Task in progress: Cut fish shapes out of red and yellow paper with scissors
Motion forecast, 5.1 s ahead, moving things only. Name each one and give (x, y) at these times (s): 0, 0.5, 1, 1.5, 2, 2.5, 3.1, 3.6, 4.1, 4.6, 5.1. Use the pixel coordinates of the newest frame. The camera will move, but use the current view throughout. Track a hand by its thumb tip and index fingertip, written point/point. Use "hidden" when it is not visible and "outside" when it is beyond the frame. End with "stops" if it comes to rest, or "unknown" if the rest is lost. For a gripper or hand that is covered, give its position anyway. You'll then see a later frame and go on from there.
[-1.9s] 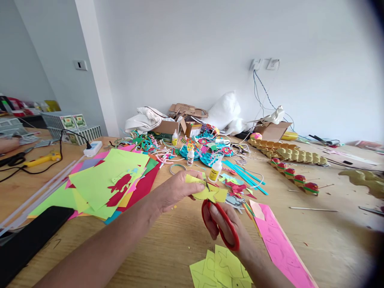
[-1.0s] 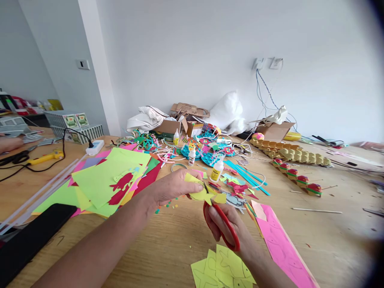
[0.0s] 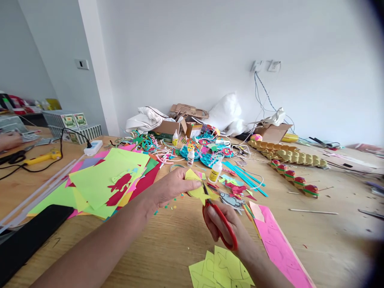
left hand: (206, 184)/(201, 185) (206, 187)/(200, 189) (203, 188)/(198, 188) (206, 186)/(200, 189) (205, 190)/(200, 192) (203, 191)/(198, 193) (211, 186)/(207, 187) (210, 187)/(209, 187) (206, 187)/(202, 190) (211, 184)/(211, 183) (209, 186)/(210, 186)

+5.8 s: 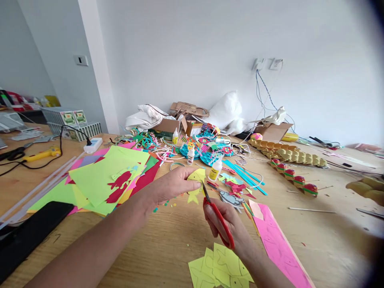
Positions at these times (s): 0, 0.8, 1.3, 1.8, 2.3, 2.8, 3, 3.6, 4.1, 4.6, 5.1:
left hand: (204, 186)/(199, 187) (205, 185)/(206, 185) (201, 187)/(201, 187) (203, 183)/(203, 186) (204, 183)/(210, 182) (204, 184)/(208, 184) (203, 183)/(207, 183) (202, 180)/(202, 183) (209, 182)/(205, 185) stops

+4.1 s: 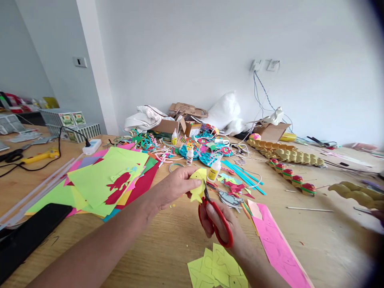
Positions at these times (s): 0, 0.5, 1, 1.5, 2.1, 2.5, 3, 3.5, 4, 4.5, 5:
yellow paper fish cutout: (198, 184) (199, 185) (200, 185) (199, 186) (199, 188) (198, 189) (198, 190) (197, 190) stops
left hand: (207, 182)/(204, 186) (208, 184)/(206, 187) (208, 184)/(207, 186) (209, 184)/(205, 188) (209, 186)/(202, 190) (205, 188)/(200, 191) (206, 184)/(197, 190) (205, 185)/(198, 191) (205, 180)/(202, 189) stops
right hand: (203, 202)/(207, 226) (204, 201)/(206, 222) stops

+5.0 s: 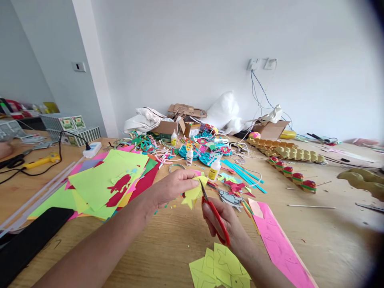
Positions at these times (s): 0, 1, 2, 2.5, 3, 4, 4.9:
red-handled scissors: (214, 214) (214, 215) (212, 219) (217, 237) (225, 206) (231, 177) (231, 178)
yellow paper fish cutout: (194, 192) (193, 194) (183, 200) (182, 213) (193, 204) (204, 170) (203, 171)
left hand: (204, 182)/(200, 190) (204, 184)/(194, 193) (197, 194)/(186, 200) (196, 211)/(186, 216) (198, 205)/(190, 202) (202, 172)/(199, 176) (206, 178)/(204, 180)
right hand: (199, 203)/(206, 220) (198, 203)/(205, 221) (195, 210)/(205, 227) (199, 228)/(216, 246) (205, 209)/(213, 212) (211, 176)/(219, 175) (212, 178)/(218, 177)

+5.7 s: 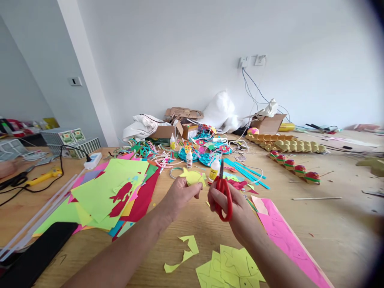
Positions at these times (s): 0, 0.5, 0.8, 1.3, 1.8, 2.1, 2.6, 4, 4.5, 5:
red-handled scissors: (223, 194) (215, 217) (215, 217) (216, 218) (216, 217) (217, 217) (217, 217) (220, 223) (221, 228) (224, 233)
yellow paper fish cutout: (193, 178) (187, 173) (188, 174) (188, 174) (190, 176) (190, 175) (189, 176) (187, 179) (188, 183) (189, 188)
left hand: (204, 184)/(200, 194) (201, 177)/(203, 183) (202, 178)/(205, 185) (202, 178)/(205, 186) (204, 179)/(206, 188) (203, 179)/(206, 188) (203, 179)/(206, 189) (195, 189)/(197, 195) (194, 197)/(196, 201) (193, 203)/(195, 208)
right hand: (207, 189)/(212, 198) (201, 203)/(205, 222) (201, 203)/(206, 223) (202, 203)/(207, 221) (203, 204)/(207, 220) (204, 204)/(207, 222) (203, 204)/(208, 222) (201, 216)/(213, 236) (201, 228)/(221, 242) (203, 230)/(221, 251)

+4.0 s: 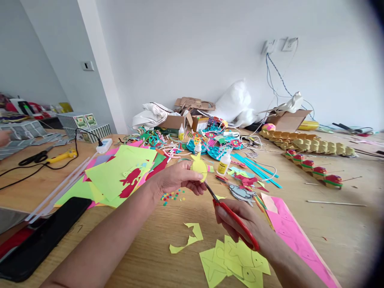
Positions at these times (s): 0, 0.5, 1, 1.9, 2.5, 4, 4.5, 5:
red-handled scissors: (230, 214) (230, 220) (233, 225) (232, 225) (229, 229) (245, 193) (267, 188) (246, 195)
yellow paper fish cutout: (199, 168) (199, 173) (200, 177) (200, 179) (197, 170) (223, 188) (229, 187) (223, 195)
left hand: (206, 179)/(208, 185) (205, 187)/(206, 191) (203, 192)/(205, 197) (202, 193)/(204, 198) (201, 182)/(199, 189) (225, 187)/(229, 174) (232, 187)/(224, 186) (230, 188)/(224, 192)
right hand: (211, 206)/(221, 226) (210, 217)/(230, 233) (211, 219)/(229, 241) (213, 220)/(234, 239) (215, 225)/(234, 240) (230, 193)/(235, 192) (242, 183)/(248, 184) (225, 193)/(233, 192)

